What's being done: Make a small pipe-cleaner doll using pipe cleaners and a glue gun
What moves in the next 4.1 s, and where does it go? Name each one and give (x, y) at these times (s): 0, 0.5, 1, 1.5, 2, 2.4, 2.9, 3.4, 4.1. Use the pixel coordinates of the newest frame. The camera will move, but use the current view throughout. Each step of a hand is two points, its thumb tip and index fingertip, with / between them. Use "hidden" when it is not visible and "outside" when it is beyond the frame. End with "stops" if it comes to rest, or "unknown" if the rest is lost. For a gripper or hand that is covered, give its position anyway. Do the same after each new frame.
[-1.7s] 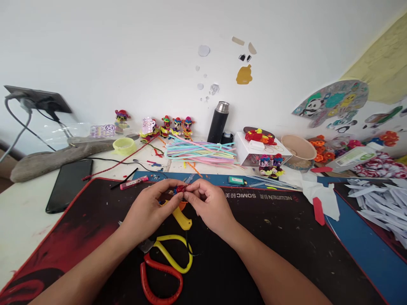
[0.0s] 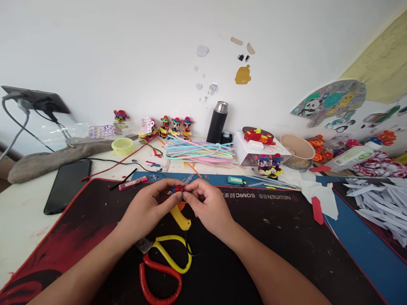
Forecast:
left hand: (185, 193)/(186, 187) (180, 185)/(180, 182) (181, 186)/(177, 182) (174, 182)/(178, 181) (183, 198)/(181, 173) (181, 196)/(182, 177) (182, 198)/(188, 182) (183, 199)/(188, 182) (183, 198)/(185, 183)
right hand: (183, 194)/(185, 193) (184, 189)/(181, 187) (175, 198)/(177, 190) (180, 193)/(179, 193) (183, 188)/(183, 191) stops

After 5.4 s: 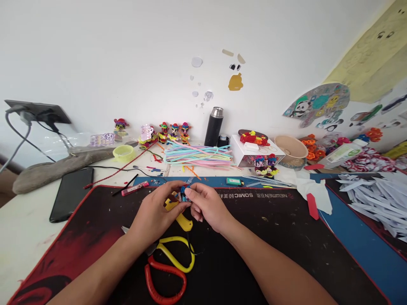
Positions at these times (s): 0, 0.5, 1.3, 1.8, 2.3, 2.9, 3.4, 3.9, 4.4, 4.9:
left hand: (186, 199)/(184, 186) (188, 199)/(185, 185) (188, 201)/(186, 184) (184, 191)/(183, 187) (184, 191)/(182, 189) (181, 190)/(179, 187) (176, 184)/(173, 181) (176, 184)/(175, 182) (179, 187)/(176, 183) (178, 187)/(176, 184)
right hand: (184, 187)/(188, 196) (190, 181)/(193, 198) (189, 183)/(191, 196) (186, 187)/(187, 198) (185, 188)/(186, 199) (185, 187)/(186, 198) (181, 193)/(180, 199) (180, 194)/(179, 198) (179, 196)/(180, 201) (178, 197)/(181, 202)

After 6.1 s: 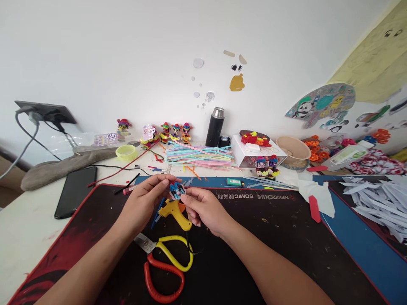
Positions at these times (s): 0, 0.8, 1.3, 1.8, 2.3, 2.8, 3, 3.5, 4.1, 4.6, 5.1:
left hand: (172, 180)/(175, 179) (174, 186)/(176, 181) (178, 188)/(177, 183) (175, 183)/(177, 180) (174, 187)/(175, 179) stops

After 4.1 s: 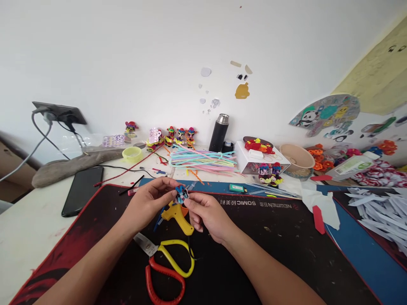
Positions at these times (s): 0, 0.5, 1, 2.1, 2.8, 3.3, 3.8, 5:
right hand: (183, 199)/(182, 205) (183, 199)/(182, 206) (182, 198)/(181, 206) (181, 200)/(184, 211) (180, 201)/(181, 209) (178, 204)/(181, 211) (178, 204)/(181, 210) (184, 202)/(189, 210)

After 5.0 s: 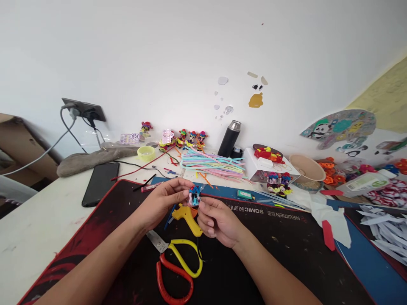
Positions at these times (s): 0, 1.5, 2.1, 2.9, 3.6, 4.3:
left hand: (193, 192)/(194, 187) (194, 191)/(194, 187) (195, 193)/(194, 189) (192, 186)/(194, 187) (197, 203)/(196, 185) (196, 199)/(194, 184)
right hand: (198, 203)/(201, 212) (192, 203)/(194, 213) (191, 205)/(195, 215) (192, 203)/(191, 209) (197, 197)/(196, 207) (200, 195)/(196, 203)

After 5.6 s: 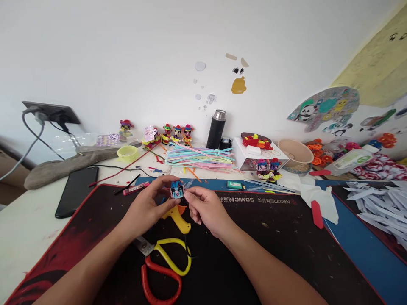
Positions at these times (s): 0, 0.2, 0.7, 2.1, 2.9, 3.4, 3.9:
small blue and red pipe-cleaner doll head: (177, 189) (177, 190) (165, 181) (160, 189) (158, 189) (159, 188) (157, 184)
left hand: (179, 198)/(178, 182) (179, 197)/(177, 181) (169, 187)/(167, 175) (160, 195)/(163, 185) (153, 180)/(154, 175) (160, 194)/(161, 180) (159, 191)/(162, 180)
right hand: (183, 192)/(182, 198) (184, 191)/(183, 199) (187, 188)/(182, 194) (182, 193)/(177, 201) (180, 195)/(177, 203) (179, 196)/(176, 204) (177, 199)/(175, 206)

